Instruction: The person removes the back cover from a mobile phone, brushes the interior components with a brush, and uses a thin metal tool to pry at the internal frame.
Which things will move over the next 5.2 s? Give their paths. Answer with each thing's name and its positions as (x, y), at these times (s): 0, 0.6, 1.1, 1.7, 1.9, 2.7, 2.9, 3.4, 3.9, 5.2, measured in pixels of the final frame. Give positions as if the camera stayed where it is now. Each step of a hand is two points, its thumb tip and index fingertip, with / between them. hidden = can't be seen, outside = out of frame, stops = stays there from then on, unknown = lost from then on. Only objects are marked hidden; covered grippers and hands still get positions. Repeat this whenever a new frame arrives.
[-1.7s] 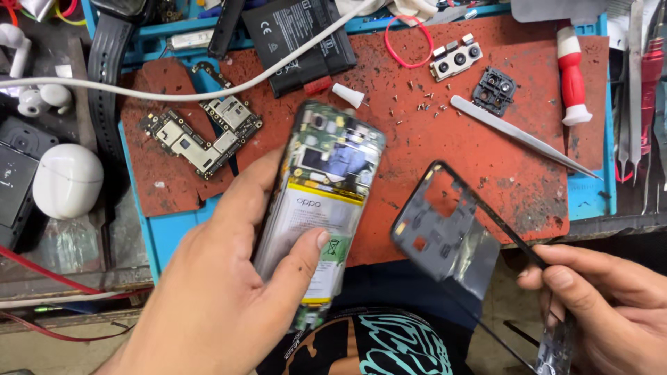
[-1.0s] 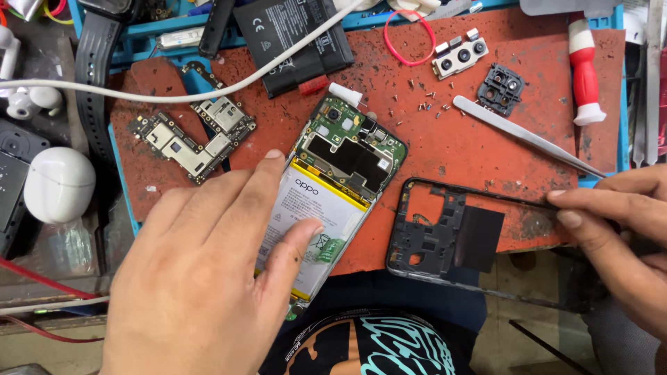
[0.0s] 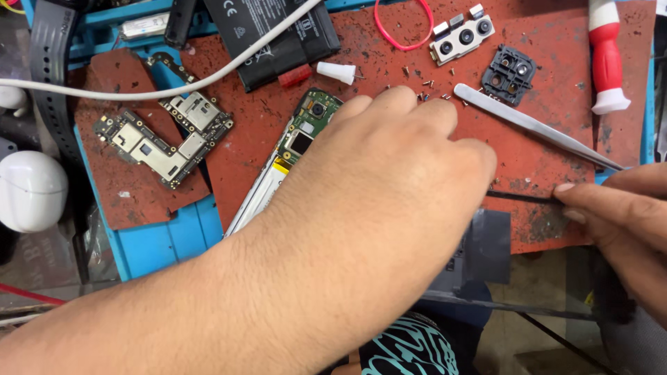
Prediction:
black phone back frame: (511, 255) (521, 258) (513, 250) (525, 263) (522, 263) (526, 265) (522, 267) (521, 269) (526, 262) (522, 269)
metal tweezers: (537, 127) (537, 127) (537, 127) (537, 127) (537, 127) (537, 127) (537, 127) (537, 127) (535, 142) (580, 214)
left hand: (443, 204)/(447, 193) (442, 234)/(451, 202) (440, 235)/(448, 201) (429, 258)/(444, 223) (438, 240)/(442, 217) (449, 233)/(450, 208) (443, 240)/(440, 221) (439, 247)/(432, 232) (433, 248)/(424, 236) (439, 224)/(453, 181)
right hand: (581, 216)/(568, 191) (575, 212)/(575, 182) (574, 217)/(570, 196) (575, 220)/(573, 204) (569, 236)/(566, 214) (559, 216)/(550, 195) (560, 221)/(549, 201) (568, 220)/(560, 197) (583, 192)/(588, 150) (538, 231)/(540, 225)

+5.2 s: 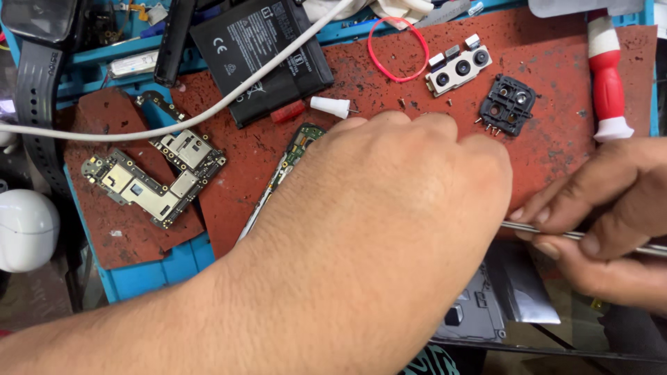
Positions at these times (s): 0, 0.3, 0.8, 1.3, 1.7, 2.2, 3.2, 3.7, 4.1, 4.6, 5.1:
black phone back frame: (521, 292) (516, 300) (522, 303) (524, 305) (538, 311) (535, 315) (535, 317) (534, 313) (536, 316) (530, 306) (525, 298)
metal tweezers: (578, 236) (551, 260) (552, 258) (559, 248) (564, 255) (559, 254) (551, 248) (562, 258) (557, 258) (566, 232) (590, 249)
left hand: (435, 243)/(447, 199) (443, 260)/(455, 223) (451, 269)/(456, 231) (450, 273)/(460, 226) (470, 268)/(465, 231) (471, 266)/(469, 226) (472, 264)/(467, 227) (485, 261)/(471, 227) (491, 263)/(474, 229) (454, 262)/(457, 223) (476, 241)/(459, 226)
right hand: (535, 238)/(537, 232) (527, 264)/(572, 263) (533, 259)/(566, 266) (530, 245)/(581, 254) (537, 243)/(553, 242) (538, 253)/(558, 251) (525, 254)/(561, 255) (525, 254)/(568, 257) (516, 251)/(568, 257) (536, 231)/(571, 241) (534, 237)/(567, 244)

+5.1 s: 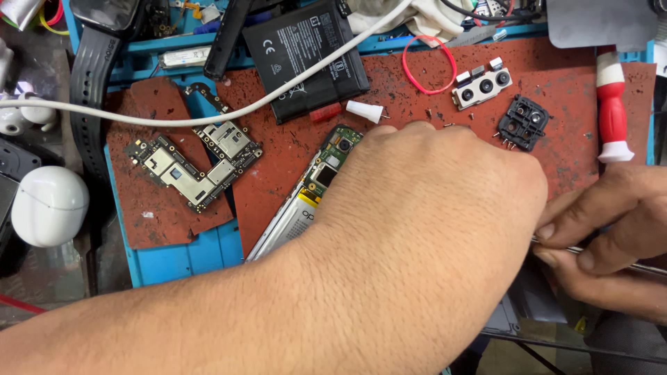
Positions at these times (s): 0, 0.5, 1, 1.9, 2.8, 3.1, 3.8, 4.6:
black phone back frame: (537, 302) (545, 309) (541, 308) (534, 309) (563, 288) stops
metal tweezers: (604, 258) (607, 251) (580, 258) (581, 243) outside outside outside outside
left hand: (503, 240)/(486, 226) (509, 250)/(493, 233) (516, 239)/(495, 225) (503, 230)/(494, 219) outside outside (372, 367)/(378, 350) outside/(519, 291)
right hand: (544, 247)/(577, 256) (547, 250)/(580, 255) (544, 263)/(575, 273) (579, 220)/(572, 204) outside outside outside outside

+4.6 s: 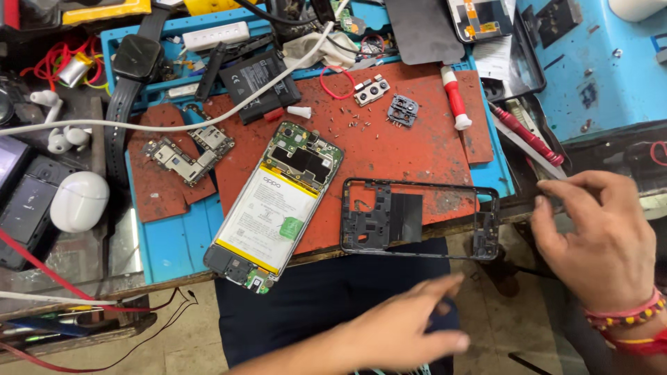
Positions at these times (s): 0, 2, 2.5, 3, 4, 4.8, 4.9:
black phone back frame: (420, 219) (420, 219) (420, 219) (420, 219) (414, 263) (403, 254) (403, 253)
white toothbrush: hidden (610, 175) (618, 184) (584, 209) (500, 274) (495, 271) (484, 269)
left hand: (461, 344)/(455, 276) (570, 215)/(523, 148) (576, 228)/(539, 156) (442, 293)/(446, 250) (416, 291)/(391, 280) (413, 282)/(386, 281) (413, 281)/(386, 280)
right hand: (542, 199)/(547, 189) (643, 218)/(647, 216) (631, 248)/(636, 241) unknown

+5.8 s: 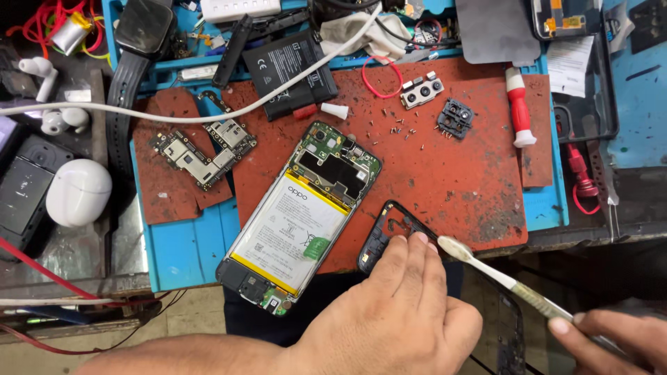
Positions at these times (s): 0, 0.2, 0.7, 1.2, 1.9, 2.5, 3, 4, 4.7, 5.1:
white toothbrush: (532, 297) (491, 268) (587, 323) (533, 274) (519, 286) (564, 319) (516, 244) outside (564, 123) (572, 129)
right hand: (555, 338)/(537, 311) (542, 319)/(527, 297) (574, 337)/(564, 315) (585, 326)/(573, 309) (565, 332)/(550, 313) (583, 331)/(565, 309) (573, 299)/(560, 273) (616, 178)/(631, 165) (581, 218)/(590, 196) (619, 269)/(632, 248)

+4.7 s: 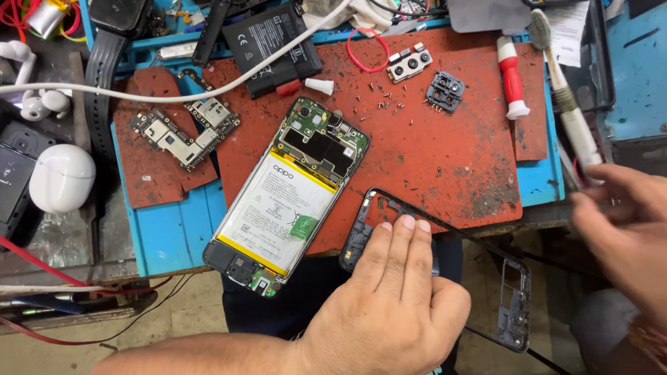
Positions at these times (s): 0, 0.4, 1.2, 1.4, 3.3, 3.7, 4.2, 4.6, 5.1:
opened Oppo phone: (288, 196) (288, 196) (288, 196) (288, 196) (272, 219) (309, 239) (310, 252) (297, 293) (300, 286)
black phone back frame: (438, 269) (434, 271) (432, 266) (429, 266) (441, 138) stops
metal tweezers: (602, 167) (602, 167) (513, 281) (513, 279) hidden (397, 300) (398, 295) (492, 342) (462, 324)
left hand: (443, 284)/(414, 287) (442, 283)/(412, 289) (439, 283)/(411, 286) (440, 281)/(411, 285) (282, 296)/(275, 271) (307, 330)/(289, 315) (300, 329)/(249, 292) (274, 314)/(255, 301) (297, 315)/(280, 290)
right hand: (581, 199)/(591, 176) (620, 250)/(633, 228) (470, 270)/(493, 264) (468, 271)/(490, 264) (569, 249)/(557, 228) (350, 264)/(325, 259) (348, 265)/(330, 259) (466, 318)/(455, 299) (437, 296)/(485, 301)

